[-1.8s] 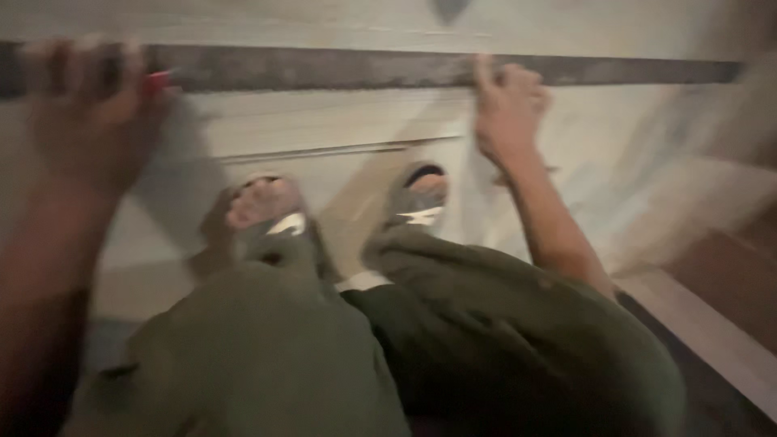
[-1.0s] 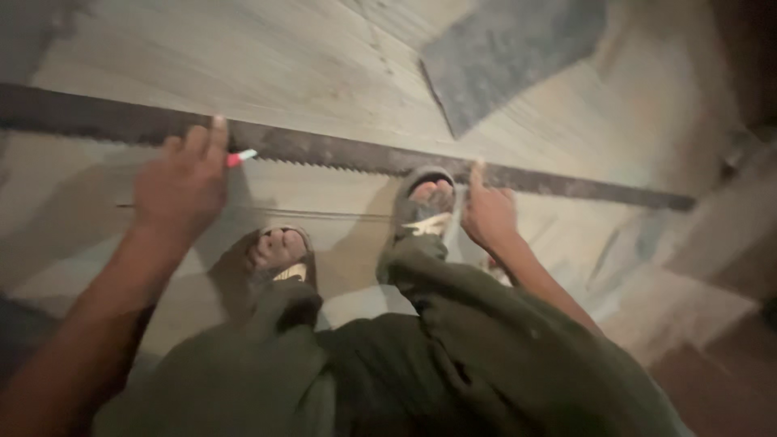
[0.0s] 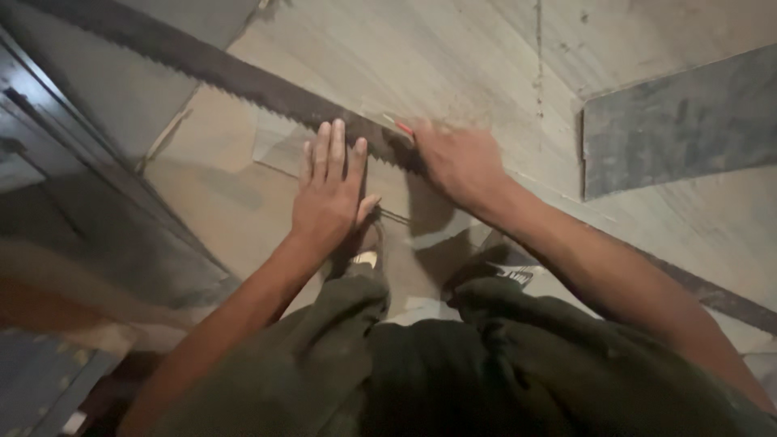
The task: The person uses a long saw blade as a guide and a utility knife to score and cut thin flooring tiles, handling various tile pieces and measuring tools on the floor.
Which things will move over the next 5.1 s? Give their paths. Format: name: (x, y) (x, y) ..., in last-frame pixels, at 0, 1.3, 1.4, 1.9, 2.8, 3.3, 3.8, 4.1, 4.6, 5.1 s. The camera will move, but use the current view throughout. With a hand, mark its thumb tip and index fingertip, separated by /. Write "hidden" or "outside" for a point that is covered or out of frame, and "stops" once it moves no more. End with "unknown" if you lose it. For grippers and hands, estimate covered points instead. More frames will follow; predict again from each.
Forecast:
red utility knife: (406, 129) (497, 176) (534, 189) (632, 212) (674, 232) (678, 237) (658, 228) (598, 199) (475, 135) (407, 107)
left hand: (379, 199)/(361, 139) (380, 191)/(369, 134) (380, 186)/(368, 130) (439, 219)/(438, 162) (632, 254)/(637, 228) (633, 247)/(644, 227) (629, 230)/(629, 224) (566, 200)/(565, 197) (445, 136)/(442, 132) (388, 106)/(387, 101)
right hand: (424, 149)/(428, 137) (522, 196)/(524, 188) (556, 211)/(559, 206) (622, 235)/(626, 215) (762, 229)/outside (758, 230)/outside (760, 227)/outside (760, 229)/outside (750, 214)/outside (644, 206)/(689, 181)

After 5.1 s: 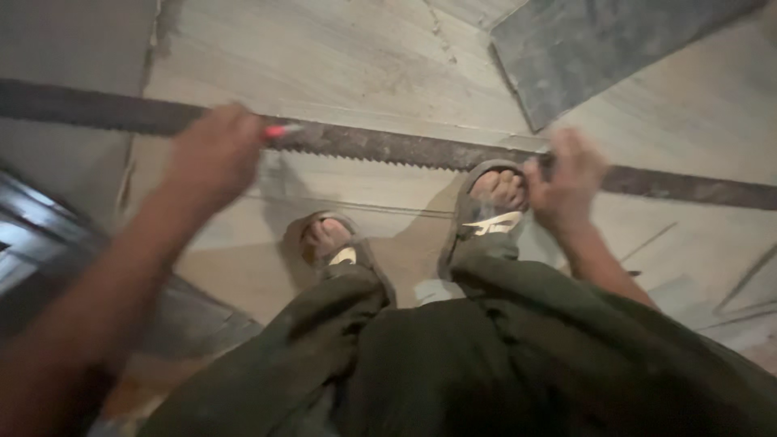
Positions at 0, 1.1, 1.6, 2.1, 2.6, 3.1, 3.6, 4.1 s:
long rusty saw blade: (413, 149) (417, 151) (390, 149) (410, 137) (433, 139) stops
red utility knife: (274, 132) (343, 125) (443, 154) (535, 172) (541, 159) stops
left hand: (254, 136)/(253, 132) (353, 131)/(343, 128) (362, 186)/(358, 142) (286, 197)/(272, 110) (286, 188)/(270, 111) (288, 186)/(274, 105) (284, 181)/(267, 110) (280, 175)/(274, 107)
right hand: (534, 166)/(561, 132) (489, 165)/(504, 133) (453, 177)/(450, 162) (515, 202)/(558, 140) (512, 194)/(564, 137) (512, 209)/(565, 139) stops

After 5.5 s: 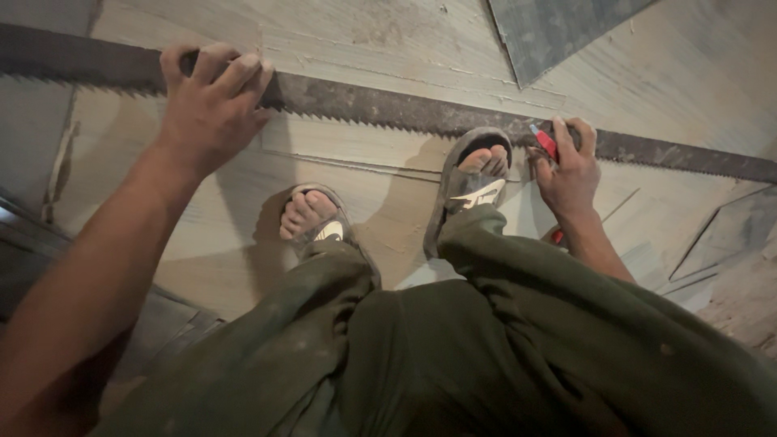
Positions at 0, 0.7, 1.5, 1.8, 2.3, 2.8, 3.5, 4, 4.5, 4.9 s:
long rusty saw blade: (407, 112) (406, 111) (459, 106) (458, 106) (456, 104) (395, 104) (397, 107) (441, 110) (389, 115) (393, 116)
red utility knife: (545, 141) (543, 141) (561, 136) (560, 138) (557, 129) (539, 131) (537, 132) (542, 137) stops
left hand: (263, 118)/(259, 76) (258, 119)/(258, 52) (267, 100)/(267, 26) (269, 99)/(268, 28) (267, 101)/(260, 32) (261, 114)/(247, 67) (256, 114)/(243, 68) (246, 108)/(235, 70) (254, 119)/(238, 74) (252, 123)/(246, 85)
right hand: (534, 154)/(556, 119) (533, 149)/(554, 115) (545, 150)/(578, 117) (544, 149)/(577, 117) (540, 145)/(573, 114) (523, 145)/(552, 115) (518, 143)/(553, 114) (527, 145)/(560, 117) (516, 148)/(545, 122) (520, 151)/(549, 127)

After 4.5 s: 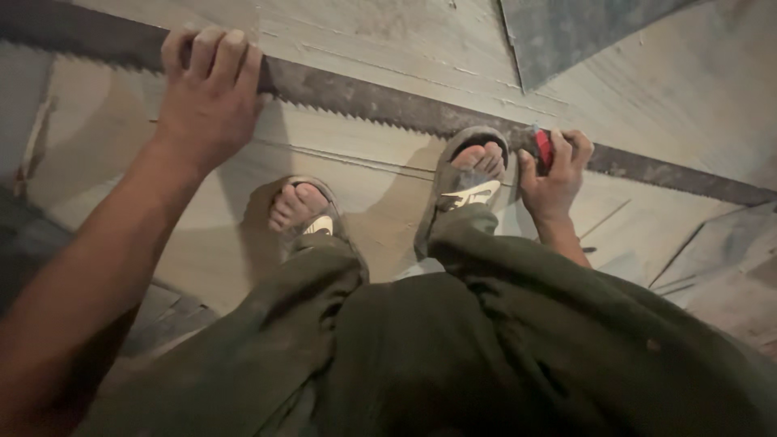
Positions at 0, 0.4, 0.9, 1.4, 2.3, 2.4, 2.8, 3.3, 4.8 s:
long rusty saw blade: (407, 110) (409, 112) (420, 103) (388, 129) stops
red utility knife: (544, 148) (547, 149) (563, 151) (311, 60) (271, 71) (305, 83) (462, 123) (497, 92) (586, 131)
left hand: (261, 100)/(249, 51) (259, 103)/(257, 63) (256, 113)/(240, 68) (261, 137)/(233, 69) (248, 140)/(232, 77) (250, 140)/(234, 78) (255, 130)/(237, 69) (525, 99)/(515, 93) (557, 139)/(559, 129)
right hand: (522, 153)/(552, 130) (524, 156)/(556, 134) (548, 146)/(565, 130) (342, 81)/(344, 69) (305, 88)/(309, 80) (337, 99)/(341, 93) (485, 141)/(485, 132) (520, 139)/(524, 87) (598, 136)/(686, 95)

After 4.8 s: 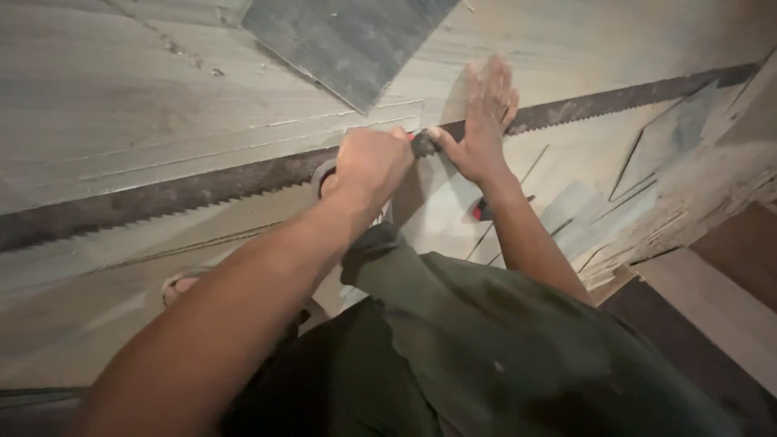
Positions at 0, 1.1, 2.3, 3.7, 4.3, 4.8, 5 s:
long rusty saw blade: (310, 166) (265, 166) (292, 151) (264, 160) (268, 161) (245, 178) (310, 165)
red utility knife: (408, 137) (77, 280) (50, 233) (57, 236) (33, 259) (10, 272) outside
left hand: (387, 158)/(385, 147) (73, 293)/(32, 253) (85, 279)/(18, 207) (79, 283)/(25, 216) (53, 287)/(9, 231) (10, 289)/outside (19, 293)/(27, 282)
right hand: (426, 133)/(473, 64) (389, 183)/(405, 115) (383, 188)/(398, 126) (380, 184)/(391, 130) (375, 185)/(384, 132) (367, 178)/(372, 143) (280, 234)/(254, 197)

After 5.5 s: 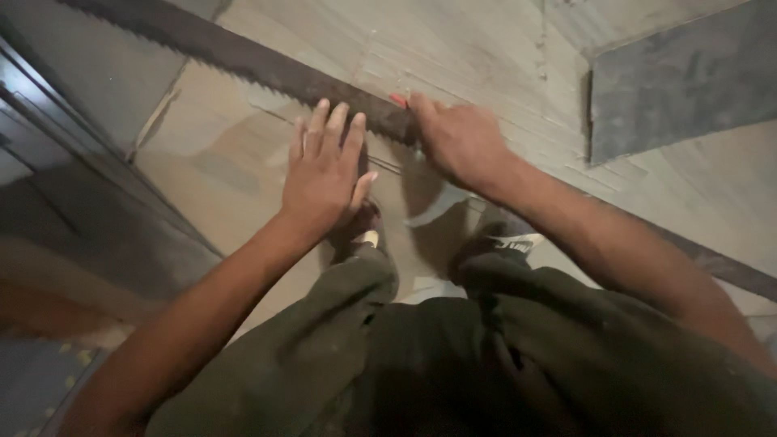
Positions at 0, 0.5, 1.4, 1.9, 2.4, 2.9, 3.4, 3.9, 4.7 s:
long rusty saw blade: (401, 125) (401, 125) (401, 125) (401, 125) (401, 125) (401, 125) (401, 125) (401, 125) (553, 124)
red utility knife: (398, 101) (388, 107) (531, 164) (649, 174) (692, 166) (680, 186) (682, 188) (567, 141) (423, 97)
left hand: (375, 178)/(360, 120) (373, 185)/(366, 124) (364, 168)/(366, 118) (477, 200)/(475, 145) (672, 190)/(658, 165) (634, 201)/(645, 185) (650, 191)/(647, 186) (539, 143)/(527, 139) (397, 128)/(424, 55)
right hand: (415, 129)/(416, 104) (408, 123)/(421, 117) (558, 189)/(561, 179) (635, 204)/(647, 174) outside outside outside outside (627, 204)/(700, 164)

